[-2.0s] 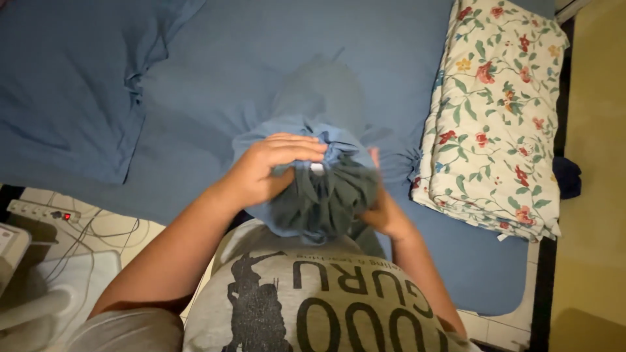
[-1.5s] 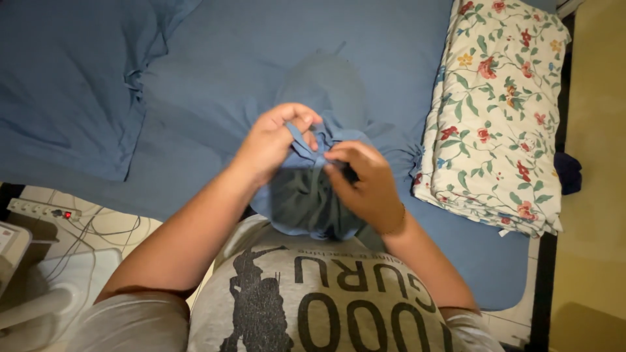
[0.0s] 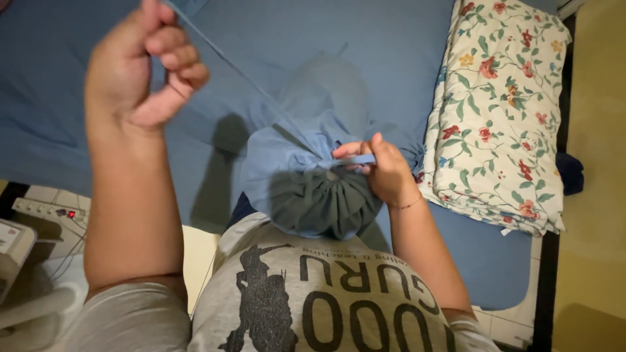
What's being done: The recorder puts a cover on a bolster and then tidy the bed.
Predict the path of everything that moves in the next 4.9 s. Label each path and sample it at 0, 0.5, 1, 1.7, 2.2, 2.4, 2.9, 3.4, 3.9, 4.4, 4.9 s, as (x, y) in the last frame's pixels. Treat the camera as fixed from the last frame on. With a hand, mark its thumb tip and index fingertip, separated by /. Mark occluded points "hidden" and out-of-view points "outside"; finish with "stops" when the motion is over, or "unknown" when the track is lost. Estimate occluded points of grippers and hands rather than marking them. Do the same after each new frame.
bolster in blue drawstring cover: (313, 154) (318, 161) (313, 158) (317, 161) (319, 169) (322, 166) (320, 152) (318, 146) (323, 143) (324, 142) (319, 141)
left hand: (149, 8)/(157, 34) (304, 200)/(316, 180) (285, 109)/(287, 97) (296, 143)/(301, 142) (317, 199)/(329, 181) (322, 187)/(324, 177) (310, 181)/(313, 178) (318, 184)/(324, 173) (309, 197)/(314, 185) (311, 197)/(308, 182) (307, 195)/(307, 184)
right hand: (377, 133)/(365, 167) (381, 140)/(367, 140) (390, 132)/(383, 142) (353, 168)/(350, 164) (341, 160)/(353, 160) (357, 142)/(368, 141) (329, 194)/(337, 182) (331, 193)/(333, 180) (317, 198)/(319, 187) (317, 193)/(320, 183) (314, 193)/(318, 184)

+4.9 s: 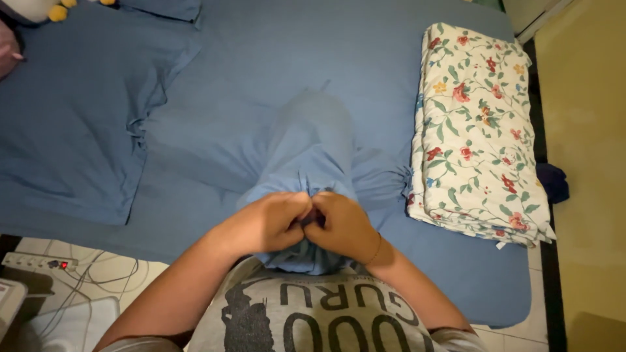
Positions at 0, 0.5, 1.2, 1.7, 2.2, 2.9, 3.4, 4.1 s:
bolster in blue drawstring cover: (308, 176) (310, 178) (313, 174) (312, 174) (310, 184) (304, 182) (302, 187) (300, 188)
left hand: (301, 227)/(300, 216) (299, 228)/(296, 217) (298, 211)/(303, 204) (313, 201)/(313, 195) (279, 173)/(283, 162) (295, 190)/(295, 184) (246, 165)/(250, 159) (287, 189)/(287, 181)
right hand: (308, 225)/(311, 215) (308, 224)/(313, 217) (316, 215)/(326, 209) (331, 197)/(338, 188) (375, 183)/(377, 170) (357, 226)/(356, 227) (409, 176)/(414, 159) (315, 251)/(318, 233)

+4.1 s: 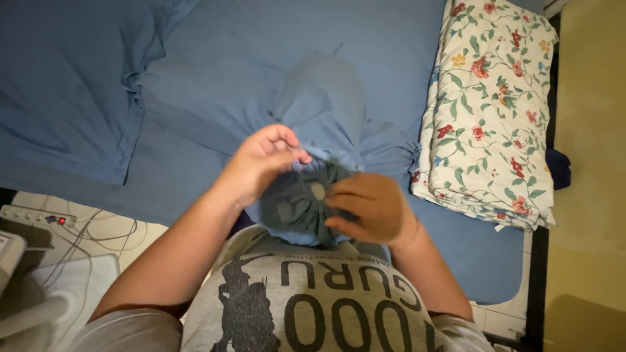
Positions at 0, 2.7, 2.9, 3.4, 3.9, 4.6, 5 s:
bolster in blue drawstring cover: (313, 154) (308, 139) (308, 147) (314, 149) (318, 136) (320, 140) (321, 144)
left hand: (298, 155)/(298, 147) outside outside (295, 147)/(305, 136) (323, 211)/(308, 196) (293, 156)/(292, 157) (280, 158)/(303, 154)
right hand: (327, 221)/(331, 203) (350, 164)/(349, 167) (356, 183)/(356, 180) (344, 209)/(344, 194) (357, 215)/(368, 198) (346, 232)/(341, 227) (358, 217)/(354, 201)

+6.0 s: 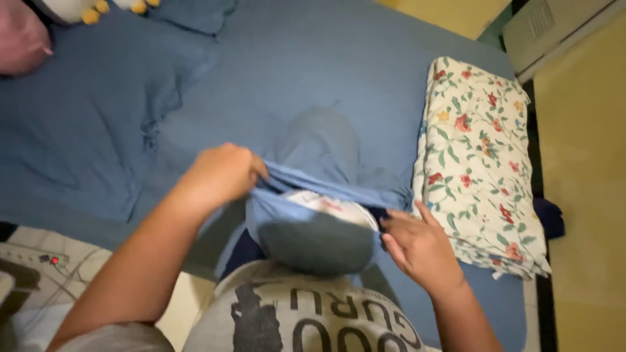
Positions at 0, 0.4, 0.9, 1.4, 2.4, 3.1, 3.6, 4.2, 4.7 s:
bolster in blue drawstring cover: (316, 194) (316, 194) (319, 196) (323, 207) (327, 214) (326, 215) (325, 215) (327, 215) (327, 205)
left hand: (249, 177)/(266, 177) (280, 233)/(308, 194) (204, 137)/(217, 133) (337, 154)/(340, 149) (350, 111)/(355, 79) (355, 94)/(348, 80) (362, 110)/(369, 94) (363, 96)/(361, 84) (333, 75)/(356, 84)
right hand: (384, 238)/(392, 239) (384, 240)/(394, 202) (406, 236)/(416, 236) (340, 171)/(327, 172) (365, 124)/(357, 115) (362, 116)/(349, 115) (390, 105)/(390, 101) (379, 105)/(395, 84) (337, 135)/(330, 135)

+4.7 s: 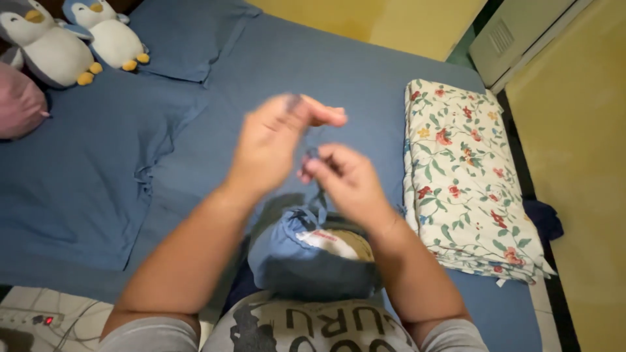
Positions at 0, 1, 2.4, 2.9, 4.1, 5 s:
bolster in blue drawstring cover: (315, 225) (313, 217) (305, 221) (305, 221) (304, 216) (304, 216)
left hand: (307, 108)/(327, 113) (32, 93)/(58, 120) unknown
right hand: (318, 159)/(313, 161) (400, 262)/(407, 249) (330, 240)/(319, 238) (348, 236)/(344, 244) (321, 243)/(306, 219) (308, 234)/(303, 208)

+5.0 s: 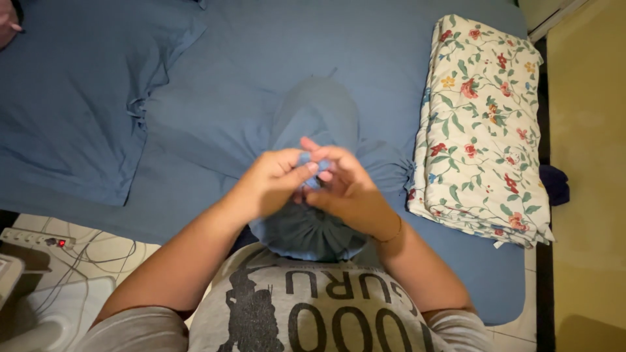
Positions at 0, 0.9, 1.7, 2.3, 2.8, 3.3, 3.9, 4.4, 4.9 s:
left hand: (314, 171)/(327, 171) (309, 183)/(305, 182) (286, 239)/(277, 235) (272, 257)/(266, 258) (280, 266)/(276, 270) (283, 268)/(278, 274) (271, 255)/(272, 268) (278, 251)/(274, 251) (256, 262)/(259, 266)
right hand: (316, 192)/(313, 163) (330, 170)/(326, 183) (374, 156)/(375, 174) (364, 214)/(368, 227) (371, 251)/(380, 261) (376, 261)/(385, 272) (403, 239)/(403, 261) (392, 239)/(394, 256) (409, 254)/(412, 271)

